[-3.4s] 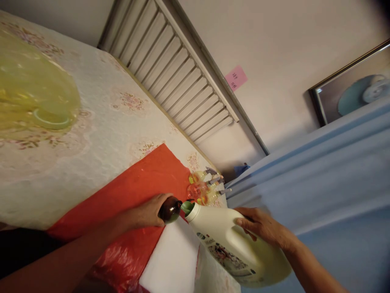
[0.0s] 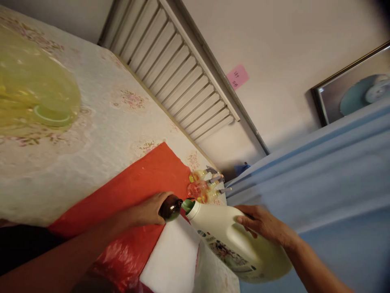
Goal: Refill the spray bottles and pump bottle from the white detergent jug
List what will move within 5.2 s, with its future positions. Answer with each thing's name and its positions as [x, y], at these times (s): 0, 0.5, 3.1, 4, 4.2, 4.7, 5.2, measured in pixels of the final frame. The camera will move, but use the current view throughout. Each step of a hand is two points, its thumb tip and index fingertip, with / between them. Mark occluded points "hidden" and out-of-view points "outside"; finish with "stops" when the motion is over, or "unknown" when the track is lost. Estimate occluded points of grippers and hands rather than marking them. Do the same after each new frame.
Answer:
right hand: [234, 217]/[238, 225] [234, 216]/[236, 224] [234, 216]/[233, 222] stops

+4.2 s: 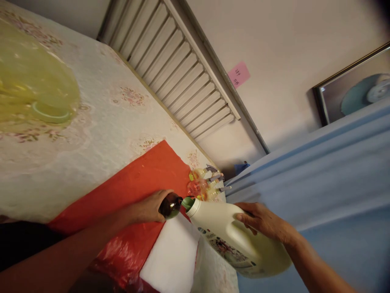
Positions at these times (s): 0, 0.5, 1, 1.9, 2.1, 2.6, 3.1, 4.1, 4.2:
white detergent jug: [238, 237] [238, 237] [238, 236] [238, 237] [238, 236] [238, 236] [238, 236] [229, 244] [228, 238]
right hand: [234, 214]/[231, 218] [233, 213]/[231, 219] [233, 214]/[231, 218] [233, 213]/[232, 219] [233, 213]/[233, 219] [233, 213]/[233, 219] [233, 213]/[235, 220] [234, 224]/[236, 234] [236, 220]/[238, 230]

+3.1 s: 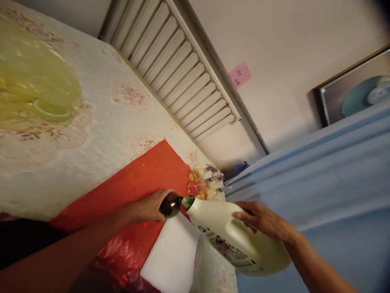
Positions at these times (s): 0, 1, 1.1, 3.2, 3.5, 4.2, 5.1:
white detergent jug: [238, 235] [229, 243] [228, 238] [168, 162] stops
black pump head with tube: hidden hidden hidden [194, 199] [214, 188] [202, 190] [187, 201]
right hand: [233, 213]/[235, 220] [235, 224]/[236, 234] [236, 220]/[238, 230] [189, 196]/[190, 200] [211, 189]/[210, 187] [197, 193]/[199, 187] [177, 203]/[182, 198]

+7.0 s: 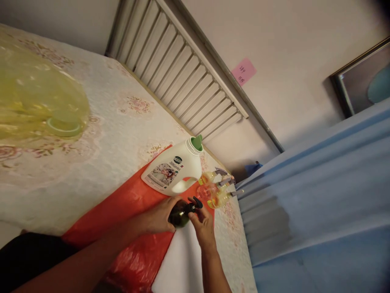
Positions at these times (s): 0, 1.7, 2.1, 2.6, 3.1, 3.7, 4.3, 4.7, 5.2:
dark brown pump bottle: [179, 213] [183, 212] [214, 208] stops
black pump head with tube: [195, 204] [206, 202] [232, 203] [228, 203] stops
left hand: [173, 228]/[185, 207] [172, 221]/[182, 192] [171, 217]/[176, 201] [167, 234]/[170, 222] [187, 252]/[188, 224] [177, 240]/[183, 215] [177, 240]/[183, 216] [177, 242]/[183, 217] [132, 236]/[126, 238]
right hand: [188, 212]/[190, 199] [185, 217]/[192, 202] [213, 206]/[224, 202] [216, 213]/[224, 209] [215, 262]/[219, 241] [201, 257]/[211, 233] [201, 257]/[211, 234] [199, 256]/[207, 233] [206, 226]/[202, 218]

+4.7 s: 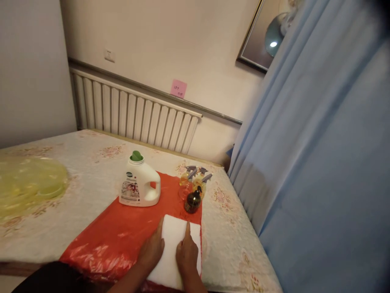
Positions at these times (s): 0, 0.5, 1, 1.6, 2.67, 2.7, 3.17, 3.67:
white detergent jug: [139, 182] [139, 182] [139, 186] hidden [136, 212] stops
left hand: [160, 239]/[162, 219] [112, 244]/[110, 248] [81, 243]/[92, 233] [83, 243]/[84, 233] [84, 243]/[88, 232] [84, 243]/[88, 232] [83, 242]/[89, 230] [84, 241]/[95, 229]
right hand: [185, 244]/[189, 223] [177, 216]/[175, 212] [152, 181]/[155, 180] unknown

